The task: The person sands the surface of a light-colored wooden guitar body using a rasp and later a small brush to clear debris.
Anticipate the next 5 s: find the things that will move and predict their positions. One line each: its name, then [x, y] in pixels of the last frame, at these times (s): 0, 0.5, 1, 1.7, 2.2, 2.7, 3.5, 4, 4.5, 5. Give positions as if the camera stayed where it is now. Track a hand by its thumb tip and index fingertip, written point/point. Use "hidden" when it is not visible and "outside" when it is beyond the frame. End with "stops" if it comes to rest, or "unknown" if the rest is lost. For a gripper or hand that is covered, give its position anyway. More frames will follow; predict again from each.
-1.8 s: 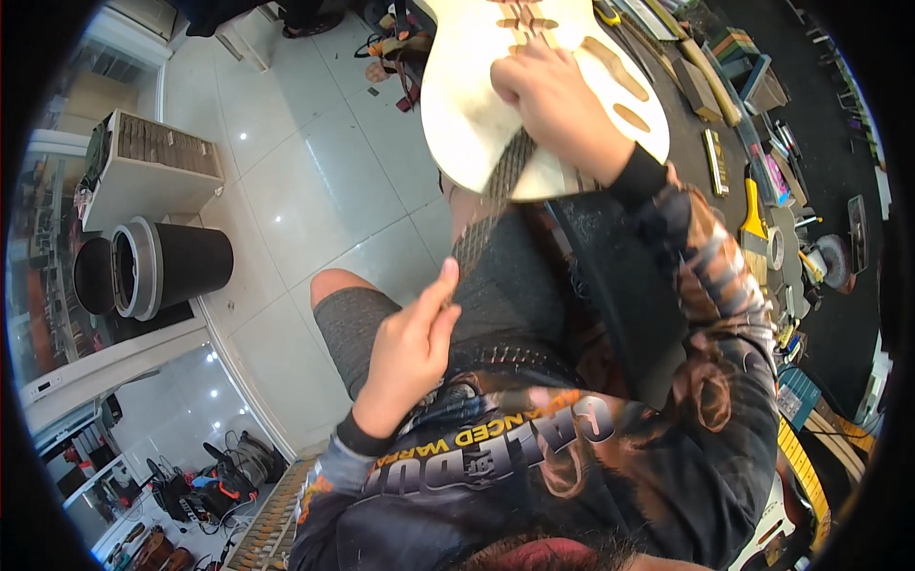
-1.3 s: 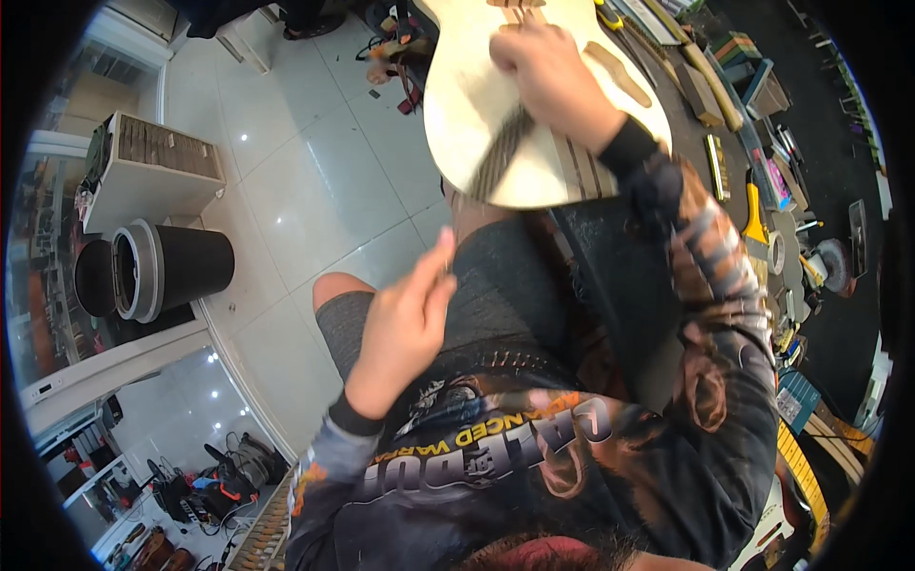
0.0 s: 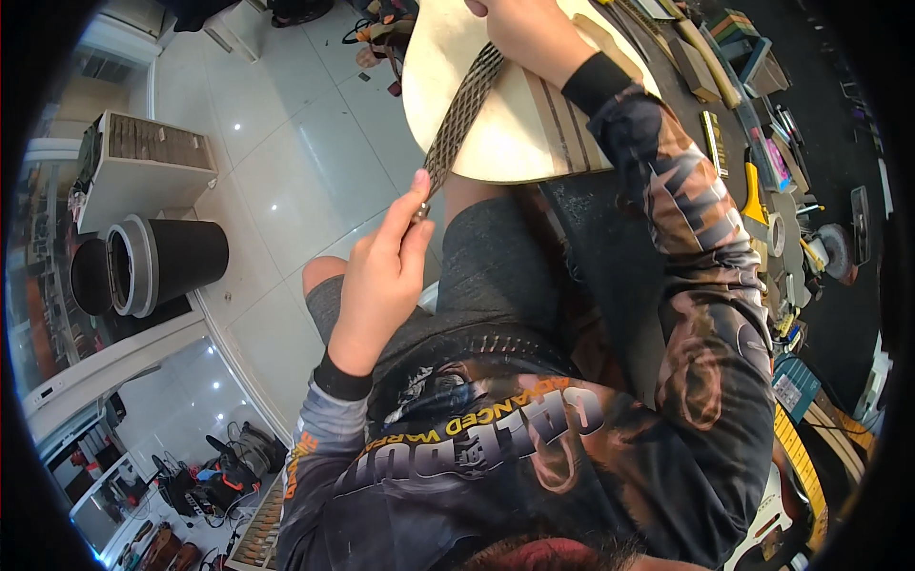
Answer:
metal saw rasp with wooden handle: [450, 136] [479, 189] [476, 166] [456, 199] [444, 145] [442, 117] [452, 134] [474, 199] [489, 177] [467, 127]
left hand: [427, 237]/[427, 188] [442, 272]/[443, 223] [439, 260]/[440, 207] [418, 277]/[421, 229] [415, 251]/[417, 198] [415, 223]/[415, 173] [422, 229]/[423, 178] [436, 274]/[437, 225] [453, 266]/[456, 218] [440, 226]/[436, 177]
right hand: [501, 15]/[494, 17] [520, 49]/[515, 54] [521, 35]/[517, 41] [504, 56]/[501, 63] [504, 19]/[498, 21] outside/[488, 0] [506, 17]/[503, 19] [521, 50]/[519, 53] [537, 41]/[531, 43] [509, 5]/[501, 4]

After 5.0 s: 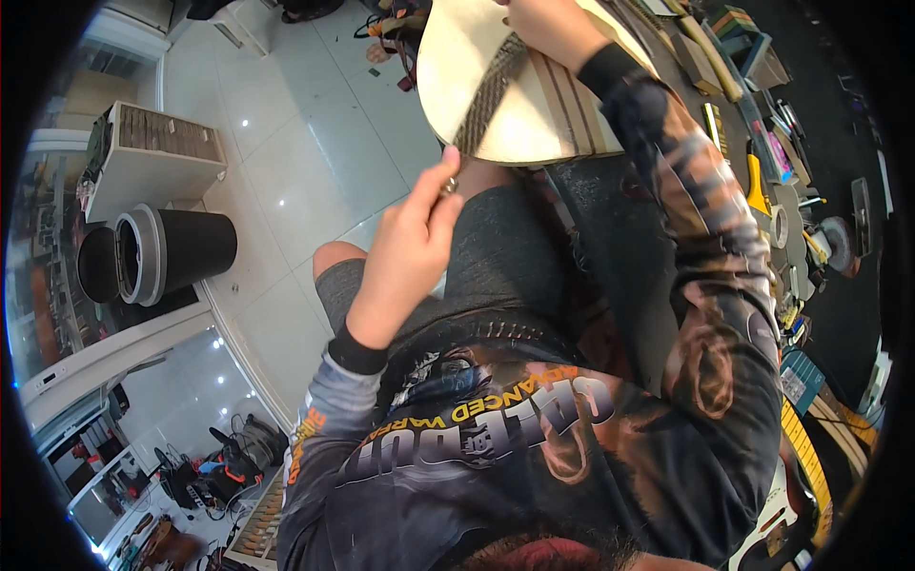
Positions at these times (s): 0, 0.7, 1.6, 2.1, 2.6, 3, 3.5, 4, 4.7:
metal saw rasp with wooden handle: [479, 114] [320, 188] [370, 191] [374, 193] [358, 210] [355, 209] [355, 203] [361, 200] [366, 207]
yellow-handled paintbrush: [758, 198] [758, 198] [762, 171] [795, 161] [254, 175] [400, 65] [299, 99] [276, 144] [321, 190]
left hand: [452, 208]/[449, 160] [339, 226]/[327, 205] [375, 211]/[372, 200] [379, 211]/[374, 201] [363, 229]/[358, 217] [363, 234]/[356, 221] [367, 229]/[360, 215] [369, 229]/[363, 215] [374, 227]/[368, 213]
right hand: [518, 1]/outside [447, 277]/[427, 271] [754, 173]/[765, 166] [772, 150]/[778, 148] [262, 176]/[257, 161] [366, 64]/[371, 49] [299, 99]/[310, 87] [261, 153]/[265, 140] [324, 182]/[318, 169]

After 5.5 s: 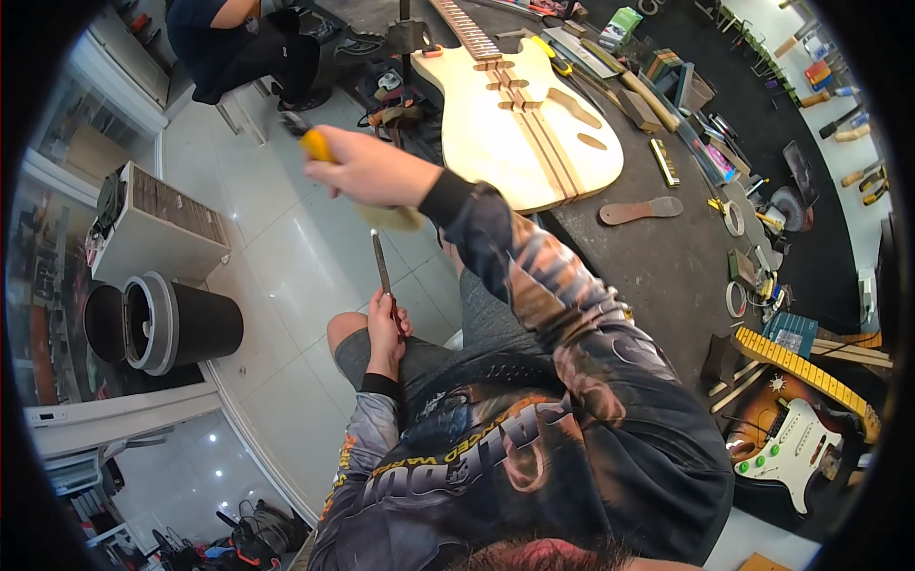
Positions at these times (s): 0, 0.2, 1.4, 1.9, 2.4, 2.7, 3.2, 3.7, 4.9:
metal saw rasp with wooden handle: [383, 271] [386, 266] [369, 269] [339, 277] [302, 226] [357, 182] [442, 199] [431, 206] [458, 193]
yellow-handled paintbrush: [350, 174] [370, 141] [426, 297] [674, 251] stops
left hand: [386, 294]/[385, 285] [386, 290]/[389, 281] [374, 296]/[384, 293] [348, 307]/[348, 298] [306, 275]/[302, 258] [321, 243]/[319, 211] [373, 255]/[387, 219] [376, 267]/[387, 236] [402, 253]/[420, 218]
right hand: [326, 172]/[330, 162] [336, 166]/[341, 155] [437, 287]/[426, 278] [533, 277]/[506, 258] [378, 350]/[372, 350] [333, 316]/[327, 317] [391, 289]/[386, 288] [492, 127]/[486, 120] [540, 127]/[525, 94]

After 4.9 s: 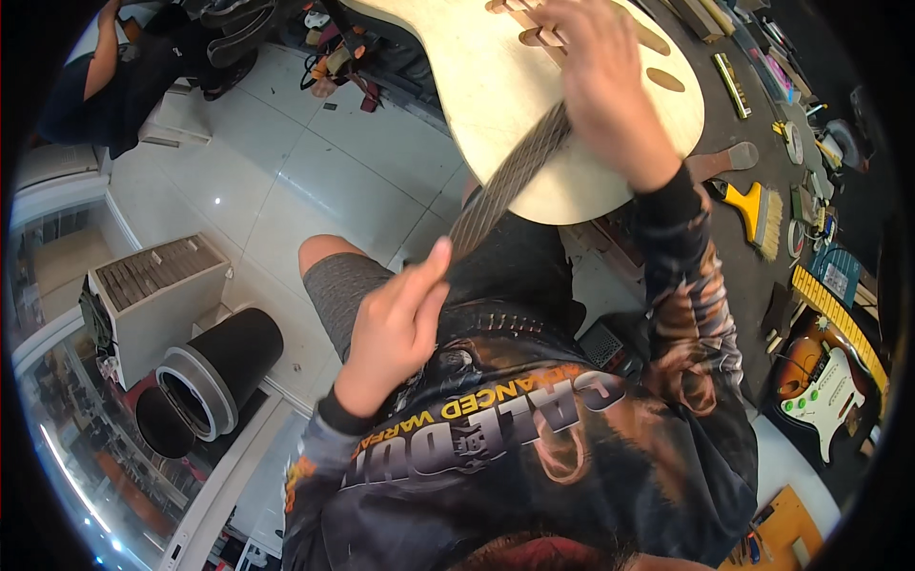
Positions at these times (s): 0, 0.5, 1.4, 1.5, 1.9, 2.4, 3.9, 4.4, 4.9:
metal saw rasp with wooden handle: [490, 204] [492, 171] [479, 146] [470, 170] [476, 154] [470, 209] [484, 148] [486, 187] [485, 227]
left hand: [439, 292]/[445, 246] [436, 265]/[439, 218] [436, 253]/[438, 201] [435, 264]/[435, 214] [440, 253]/[439, 204] [430, 289]/[429, 245] [450, 244]/[449, 194] [446, 278]/[448, 234] [441, 304]/[444, 260]
right hand: [581, 64]/[547, 15] [577, 37]/outside [558, 12]/outside [554, 27]/outside [556, 16]/outside [541, 50]/[503, 13] [555, 4]/outside [561, 46]/[527, 10] [565, 75]/[543, 41]

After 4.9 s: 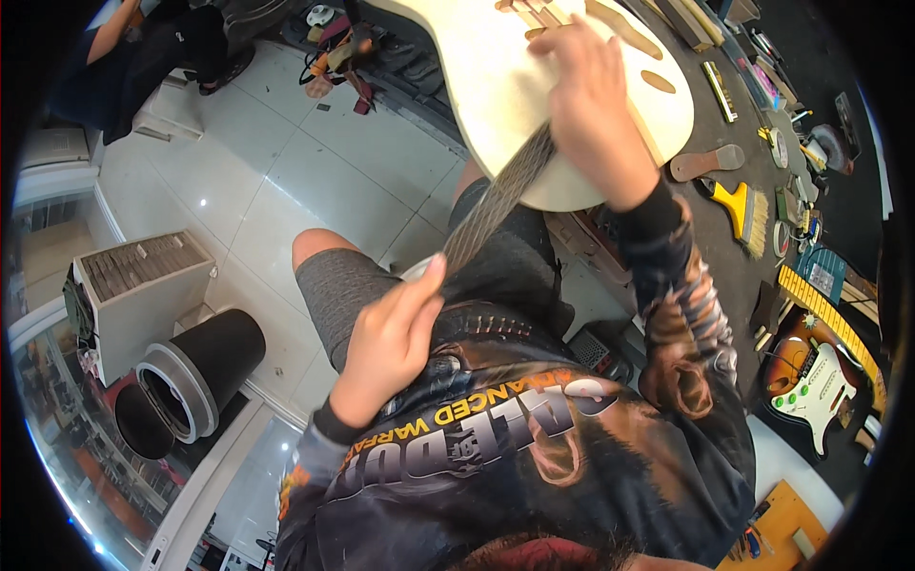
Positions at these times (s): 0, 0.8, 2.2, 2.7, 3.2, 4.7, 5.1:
metal saw rasp with wooden handle: [486, 214] [468, 198] [519, 165] [501, 169] [480, 205] [496, 152] [493, 146]
left hand: [436, 295]/[442, 248] [390, 276]/[404, 226] [440, 243]/[466, 191] [436, 252]/[453, 198] [422, 293]/[431, 239] [504, 274]/[484, 227] [506, 265]/[482, 217]
right hand: [570, 70]/[551, 36] [584, 90]/[586, 59] [643, 81]/[635, 43] [609, 60]/[600, 14] [567, 66]/[555, 20] [484, 0]/outside outside

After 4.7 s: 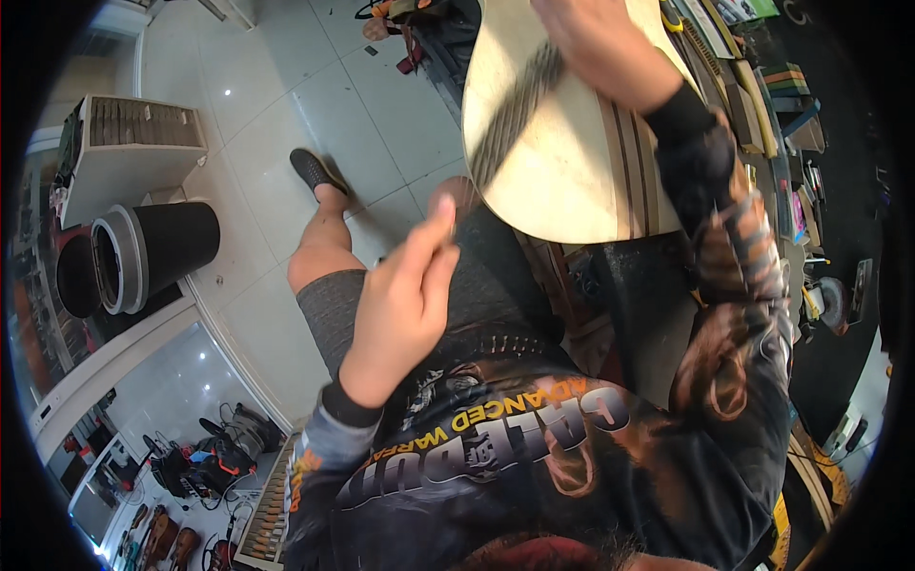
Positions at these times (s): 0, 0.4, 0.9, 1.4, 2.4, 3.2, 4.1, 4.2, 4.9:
metal saw rasp with wooden handle: [490, 150] [491, 144] [480, 152] [481, 205] [476, 191] [478, 153] [494, 151] [496, 168] [508, 160]
left hand: [448, 270]/[448, 217] [454, 263]/[451, 206] [455, 270]/[450, 213] [443, 304]/[442, 254] [437, 296]/[435, 253] [438, 271]/[434, 217] [459, 263]/[457, 207] [458, 266]/[456, 211] [464, 273]/[466, 220]
right hand: [552, 7]/outside outside [547, 6]/outside [537, 43]/[499, 14] [534, 41]/[500, 8] outside [559, 1]/outside [560, 18]/outside [591, 23]/outside

